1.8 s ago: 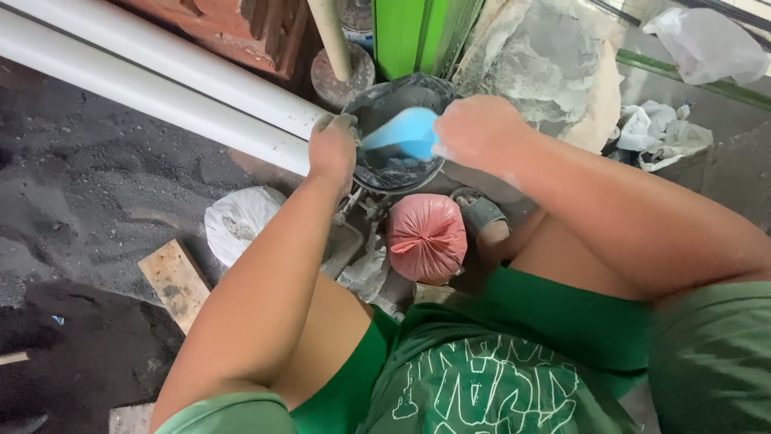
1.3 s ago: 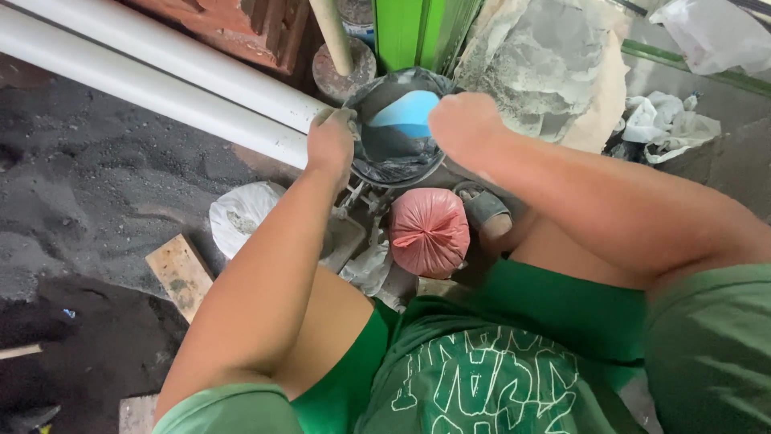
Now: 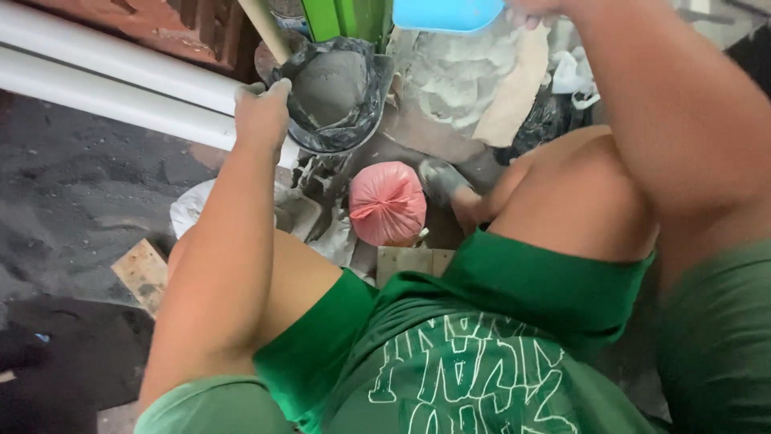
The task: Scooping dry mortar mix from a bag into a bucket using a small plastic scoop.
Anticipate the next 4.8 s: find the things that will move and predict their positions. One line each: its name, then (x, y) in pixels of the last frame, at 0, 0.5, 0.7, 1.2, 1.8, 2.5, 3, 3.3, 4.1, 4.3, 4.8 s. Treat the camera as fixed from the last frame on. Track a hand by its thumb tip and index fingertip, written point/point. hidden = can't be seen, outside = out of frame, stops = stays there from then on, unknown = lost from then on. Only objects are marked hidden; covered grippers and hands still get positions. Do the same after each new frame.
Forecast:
blue plastic scoop: (420, 63) (458, 64) (470, 64) (438, 94) (482, 49) (399, 73) (374, 66) (365, 75) stops
black plastic bag: (335, 94) (338, 90) (338, 87) (338, 87) (333, 88) (332, 112) (335, 106) stops
left hand: (285, 80)/(265, 89) (286, 97)/(267, 98) (274, 102)/(259, 105) (277, 96)/(274, 113) (277, 92)/(277, 105) (283, 63)/(297, 81) (273, 62)/(295, 82) (283, 60)/(298, 80) (286, 76)/(286, 94) (288, 77)/(292, 98) (288, 64)/(293, 78)

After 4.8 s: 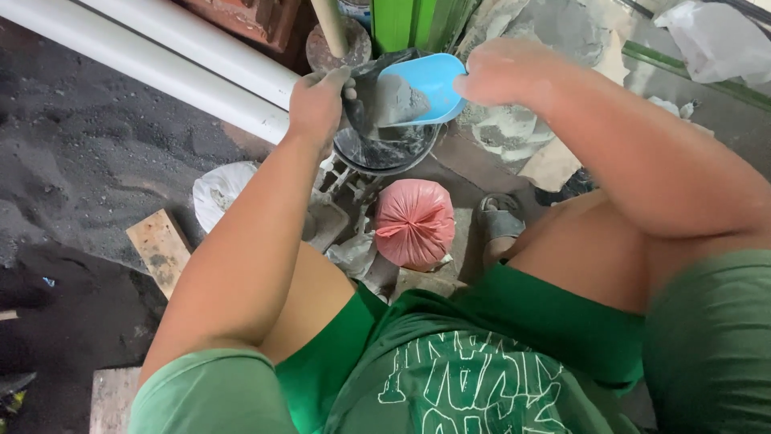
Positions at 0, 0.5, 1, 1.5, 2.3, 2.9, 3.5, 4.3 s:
blue plastic scoop: (423, 92) (426, 92) (424, 91) (426, 89) (427, 87) (431, 85) (537, 39) (553, 114)
left hand: (345, 72)/(348, 88) (347, 69)/(354, 91) (347, 72)/(357, 93) (345, 72)/(353, 92) (345, 73)/(355, 91) (345, 74)/(349, 96) (336, 94)/(332, 112) (289, 232)/(278, 230)
right hand: (470, 78)/(496, 89) (476, 79)/(497, 84) (475, 78)/(496, 81) (475, 74)/(495, 77) (477, 76)/(491, 87) (477, 71)/(509, 85) (581, 59)/(605, 81) (593, 108)/(606, 119)

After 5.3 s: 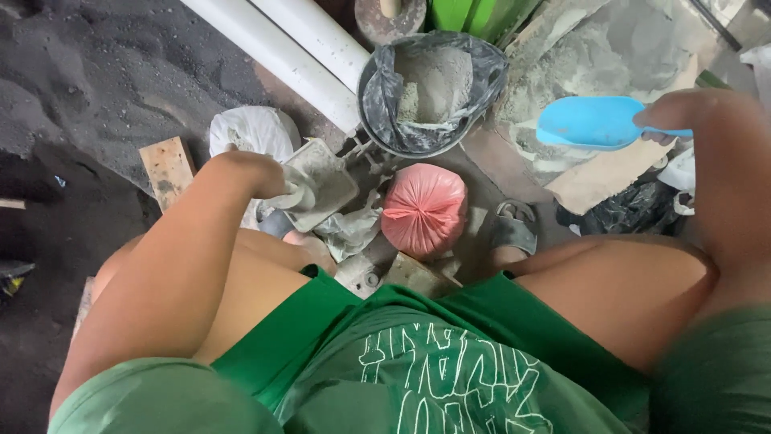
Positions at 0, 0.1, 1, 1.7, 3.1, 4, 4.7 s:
blue plastic scoop: (595, 123) (594, 124) (595, 132) (615, 117) (557, 94) (561, 96) (555, 101)
black plastic bag: (434, 92) (434, 92) (434, 92) (434, 92) (424, 69) (478, 59) (448, 60)
left hand: (293, 186)/(275, 184) (300, 191)/(283, 182) (296, 169)/(283, 152) (374, 112)/(345, 99) (517, 83)/(483, 75) (421, 36)/(409, 15) (389, 55)/(369, 41)
right hand: (637, 124)/(651, 140) (633, 121)/(645, 138) (634, 131)/(647, 148) (668, 117)/(674, 119) (593, 95)/(586, 107) (602, 109)/(595, 117) (588, 111)/(590, 108)

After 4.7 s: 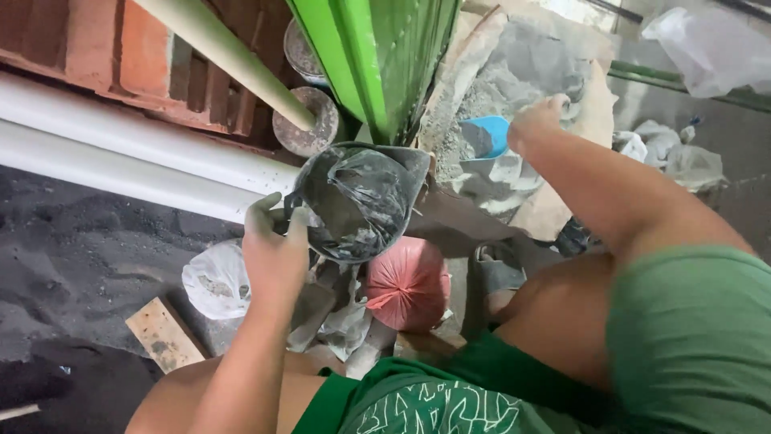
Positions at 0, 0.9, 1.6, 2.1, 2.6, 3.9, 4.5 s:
black plastic bag: (353, 201) (334, 232) (324, 242) (338, 219) (341, 213) (344, 199) (342, 206)
left hand: (301, 214)/(280, 203) (245, 190)/(272, 221) (232, 182)/(244, 239) (262, 197)/(281, 209) (286, 224)/(269, 228) (268, 195)/(245, 197) (338, 253)/(307, 186)
right hand: (518, 141)/(520, 135) (375, 143)/(380, 155) (352, 136)/(360, 145) (364, 142)/(370, 160) (389, 158)/(403, 141) (393, 135)/(395, 123) (394, 219)/(350, 172)

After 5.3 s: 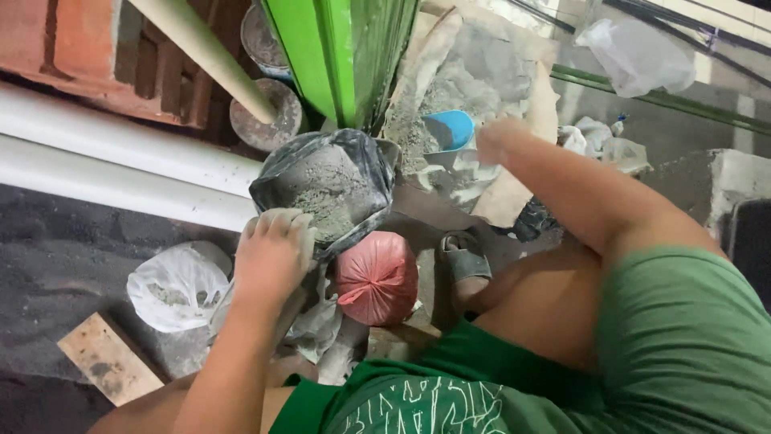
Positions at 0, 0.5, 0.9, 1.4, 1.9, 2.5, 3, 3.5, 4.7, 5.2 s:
blue plastic scoop: (449, 133) (446, 133) (467, 122) (479, 118) (396, 189) (342, 191) (329, 190) (331, 195) (330, 197) (317, 184)
left hand: (307, 238)/(300, 220) (270, 221)/(250, 220) (264, 220)/(247, 221) (267, 227)/(241, 221) (281, 214)/(262, 208) (259, 217)/(259, 216) (257, 212)/(257, 209) (254, 208)/(256, 204) (255, 208)/(249, 196) (258, 208)/(246, 193)
right hand: (478, 145)/(481, 144) (466, 141)/(474, 144) (496, 116)/(502, 120) (525, 90)/(540, 103) (466, 133)/(477, 127) (408, 138)/(429, 154) (407, 136)/(421, 156) (406, 136)/(423, 156) (393, 156)/(402, 175) (390, 151)/(403, 173)

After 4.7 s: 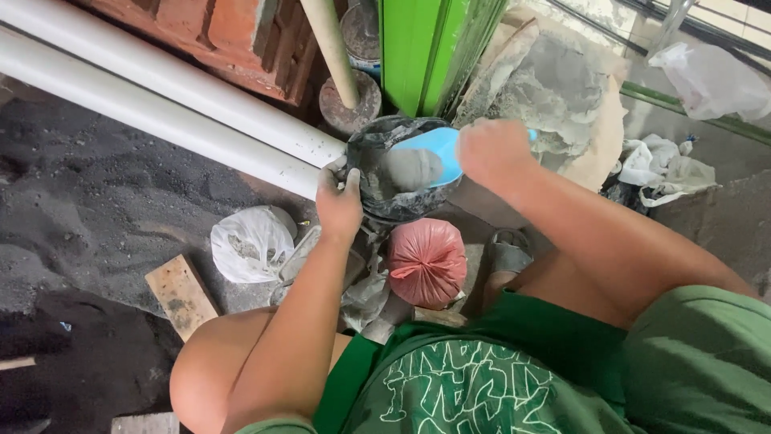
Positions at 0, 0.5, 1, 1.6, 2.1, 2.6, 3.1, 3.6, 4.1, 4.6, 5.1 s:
blue plastic scoop: (426, 160) (419, 147) (437, 146) (439, 145) (438, 148) (451, 138) (460, 136) stops
right hand: (472, 141)/(478, 159) (470, 136)/(480, 156) (496, 121)/(506, 141) (491, 121)/(511, 141) (485, 123)/(506, 141) (499, 109)/(522, 128) (511, 108)/(532, 128) (515, 106)/(535, 129) stops

